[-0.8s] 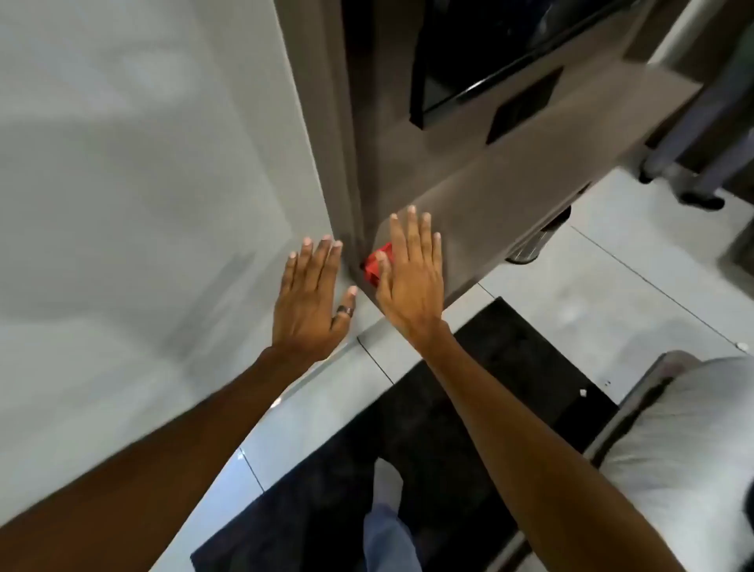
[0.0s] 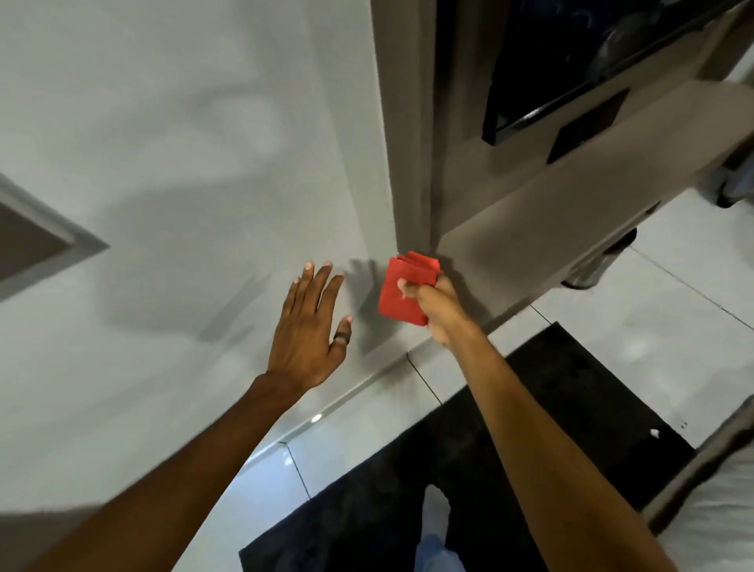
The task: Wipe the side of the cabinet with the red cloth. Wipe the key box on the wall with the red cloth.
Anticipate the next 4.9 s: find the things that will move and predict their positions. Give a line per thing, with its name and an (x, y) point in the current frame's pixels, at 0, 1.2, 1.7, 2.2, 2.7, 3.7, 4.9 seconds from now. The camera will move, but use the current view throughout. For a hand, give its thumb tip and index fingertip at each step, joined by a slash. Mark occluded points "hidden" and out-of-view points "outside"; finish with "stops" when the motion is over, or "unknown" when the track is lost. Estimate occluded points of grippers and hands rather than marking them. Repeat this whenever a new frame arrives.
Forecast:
red cloth: (408, 288) outside outside outside outside outside outside
left hand: (346, 315)/(337, 273) outside outside outside outside outside outside
right hand: (397, 289)/(400, 260) outside outside outside outside outside outside

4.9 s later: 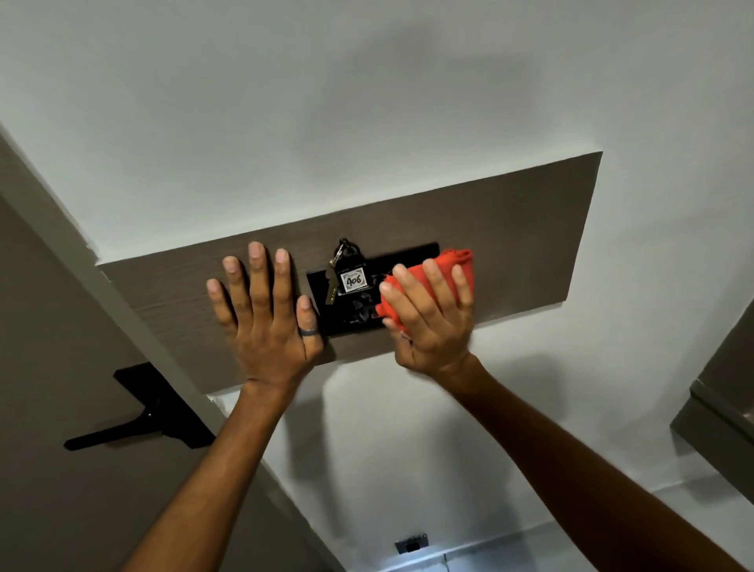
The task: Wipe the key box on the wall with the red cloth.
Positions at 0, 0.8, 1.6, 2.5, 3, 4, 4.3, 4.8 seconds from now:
red cloth: (426, 287) (424, 274) (360, 298) (367, 322) (360, 304) (411, 303) (419, 309) (358, 306)
left hand: (295, 296)/(267, 251) (296, 293)/(270, 250) (280, 303)/(267, 258) (277, 300)/(254, 257) stops
right hand: (392, 304)/(390, 270) (393, 286)/(394, 257) (333, 304)/(345, 269) (348, 329)/(340, 306) (331, 311)/(328, 287) (382, 306)/(392, 270) (407, 319)/(405, 284) (331, 317)/(325, 284)

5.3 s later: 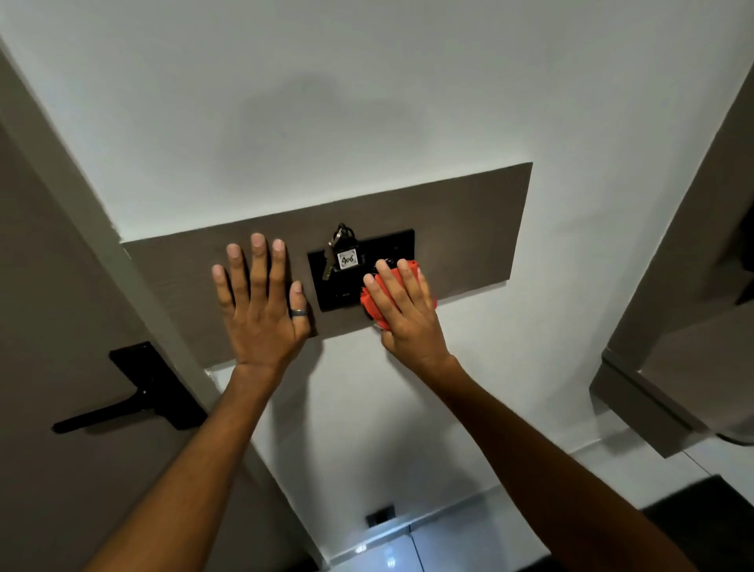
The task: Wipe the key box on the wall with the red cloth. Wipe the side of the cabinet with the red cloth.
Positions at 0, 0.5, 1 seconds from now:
red cloth: (396, 292) (546, 388) (694, 347)
left hand: (288, 277)/(265, 238) (500, 374)/(501, 339) (620, 355)/(607, 330)
right hand: (389, 309)/(376, 269) (573, 370)/(547, 365) (690, 347)/(688, 336)

